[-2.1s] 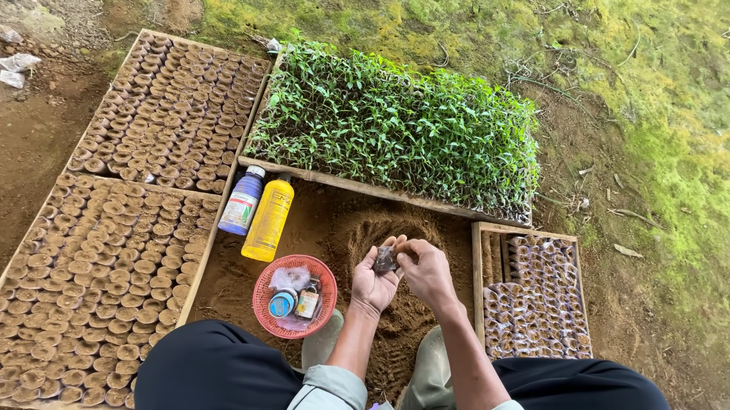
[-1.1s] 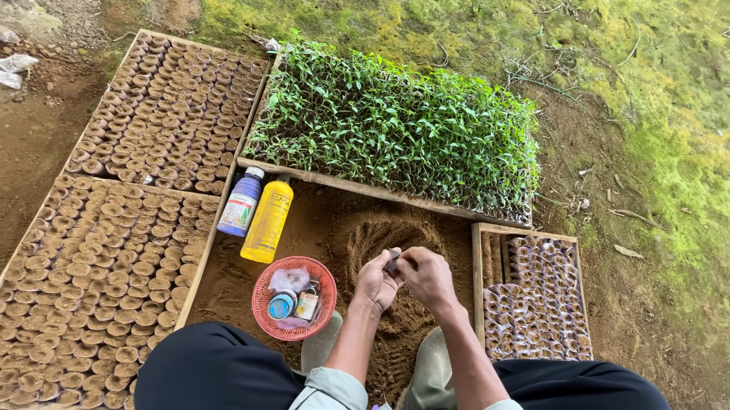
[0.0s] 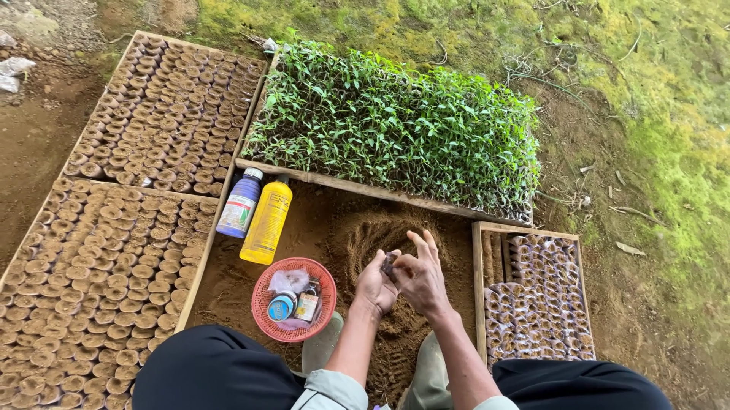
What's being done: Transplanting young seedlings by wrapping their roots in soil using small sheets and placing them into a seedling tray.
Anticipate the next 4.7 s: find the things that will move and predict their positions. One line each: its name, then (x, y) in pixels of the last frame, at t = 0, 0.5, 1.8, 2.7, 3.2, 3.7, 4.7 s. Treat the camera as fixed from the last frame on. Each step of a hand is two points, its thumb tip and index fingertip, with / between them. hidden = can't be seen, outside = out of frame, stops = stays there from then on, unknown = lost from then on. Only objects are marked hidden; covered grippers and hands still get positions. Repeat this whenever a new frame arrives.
right hand: (396, 271)/(394, 265) (399, 272)/(397, 268) (405, 249)/(406, 247) (399, 296)/(394, 292) (418, 253)/(414, 247) (405, 253)/(400, 246) (410, 253)/(398, 247)

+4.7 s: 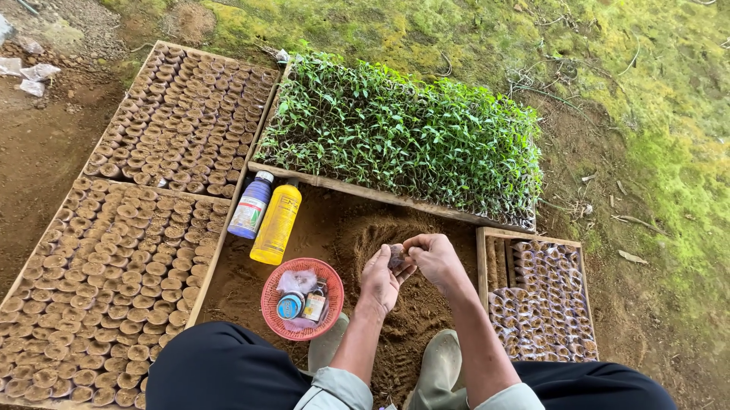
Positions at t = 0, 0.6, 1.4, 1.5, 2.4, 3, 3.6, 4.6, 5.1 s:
right hand: (413, 252)/(401, 246) (416, 255)/(406, 245) (409, 250)/(409, 244) (414, 255)/(415, 249) (374, 283)/(369, 271) (430, 261)/(424, 258) (410, 247)/(405, 243) (419, 247)/(406, 239) (408, 250)/(404, 239)

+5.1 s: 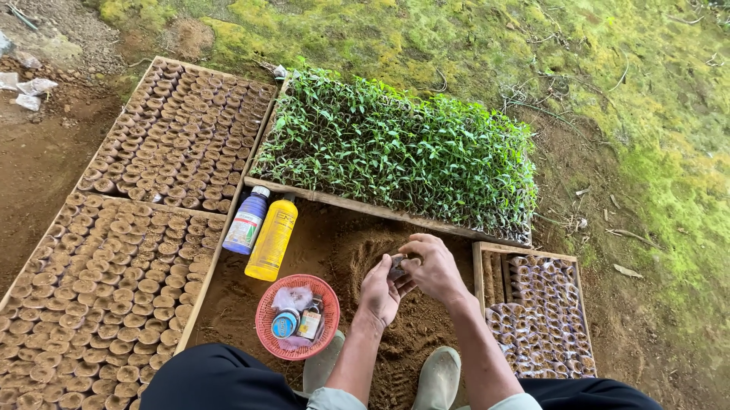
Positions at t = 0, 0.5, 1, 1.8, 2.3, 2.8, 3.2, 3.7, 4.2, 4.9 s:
small plastic seedling sleeve packed with soil: (397, 269) (395, 267) (392, 265) (381, 269) (386, 267) (385, 264) (385, 264) (388, 264) (392, 265) (393, 267)
left hand: (383, 253)/(400, 253) (386, 253)/(399, 254) (381, 258)/(392, 253) (370, 261)/(381, 256) (372, 259)/(387, 256) (366, 252)/(382, 251) (370, 251)/(385, 251) (374, 251)/(389, 251) stops
right hand: (406, 266)/(402, 254) (404, 263)/(403, 256) (402, 271)/(399, 268) (399, 278)/(410, 262) (401, 295)/(397, 293) (415, 260)/(410, 253) (397, 255)/(392, 250) (400, 260)/(391, 256) (402, 262)/(395, 255) (393, 256)/(400, 246)

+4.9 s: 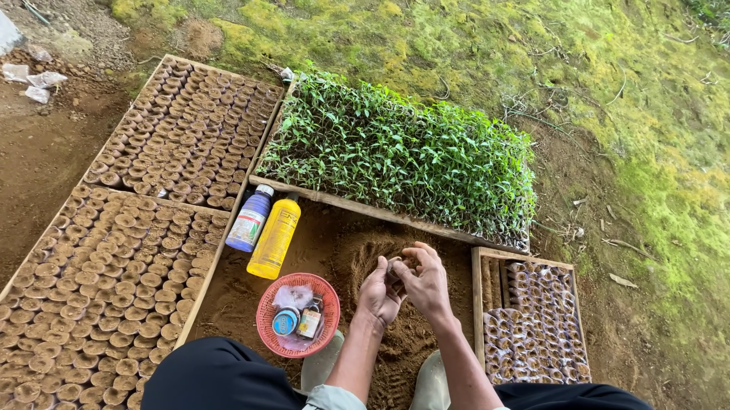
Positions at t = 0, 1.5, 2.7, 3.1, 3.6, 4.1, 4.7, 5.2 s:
small plastic seedling sleeve packed with soil: (394, 274) (416, 283) (483, 299) (476, 300) stops
left hand: (378, 255)/(395, 258) (403, 268)/(416, 265) (456, 302)/(454, 306) (449, 305)/(448, 311) (419, 302)/(420, 304) (361, 295)/(369, 308) (361, 315)/(363, 314) (288, 319)/(292, 321)
right hand: (394, 264)/(401, 253) (417, 275)/(417, 265) (491, 302)/(481, 296) (480, 304)/(472, 301) (485, 303)/(481, 298) (389, 317)/(385, 313) (373, 298)/(373, 297) (292, 295)/(292, 297)

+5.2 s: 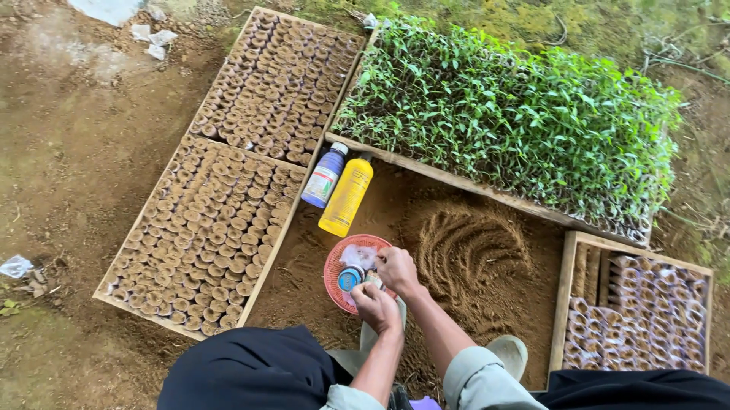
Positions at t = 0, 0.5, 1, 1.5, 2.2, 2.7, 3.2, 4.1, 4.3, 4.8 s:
small translucent plastic seedling sleeve: hidden hidden (393, 251) (440, 281) (465, 279) (475, 276) (461, 266) (450, 263) (451, 265) (455, 268)
left hand: (369, 285)/(372, 287) (363, 284)/(369, 288) (371, 274)/(384, 275) (431, 258)/(436, 279) (460, 257)/(462, 271) (466, 260)/(471, 269) (451, 256)/(454, 259) stops
right hand: (375, 263)/(374, 265) (359, 257)/(362, 263) (402, 257)/(401, 265) (454, 273)/(461, 288) (475, 281)/(478, 278) (479, 276)/(479, 273) (485, 260)/(487, 260) (470, 280)/(467, 281) (478, 263)/(475, 267) (464, 268)/(464, 270)

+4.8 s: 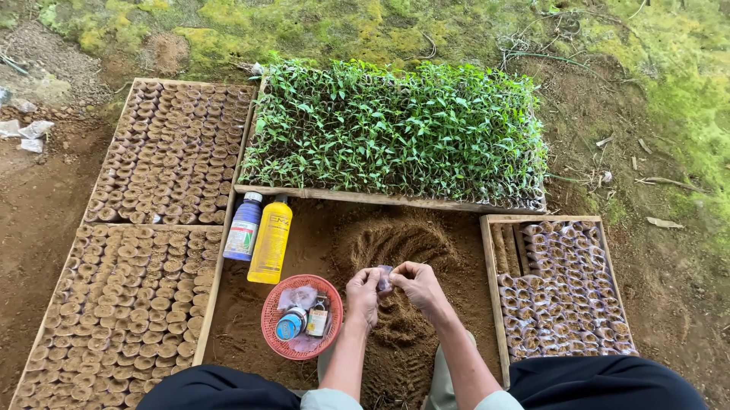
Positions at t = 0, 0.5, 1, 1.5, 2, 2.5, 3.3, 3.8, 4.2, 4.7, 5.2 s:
small translucent plastic seedling sleeve: (383, 279) (387, 282) (388, 282) (387, 278) (389, 279) (389, 275) (389, 275) (380, 270) (373, 269) (372, 264) (377, 265)
left hand: (375, 266)/(381, 268) (380, 267)/(385, 269) (381, 267)/(386, 270) (382, 265)/(387, 268) (381, 268)/(386, 269) (379, 265)/(387, 264) (382, 261)/(393, 255) (370, 261)/(382, 258) (359, 263)/(373, 257) (356, 259)/(371, 252) (361, 257)/(373, 251)
right hand: (389, 277)/(390, 279) (397, 280)/(396, 285) (403, 266)/(400, 265) (403, 271)/(393, 268) (403, 275)/(390, 267) (394, 284)/(395, 282) (394, 270)/(394, 263) (412, 254)/(416, 247) (398, 264)/(416, 247) (393, 307)/(385, 299) (416, 260)/(411, 260)

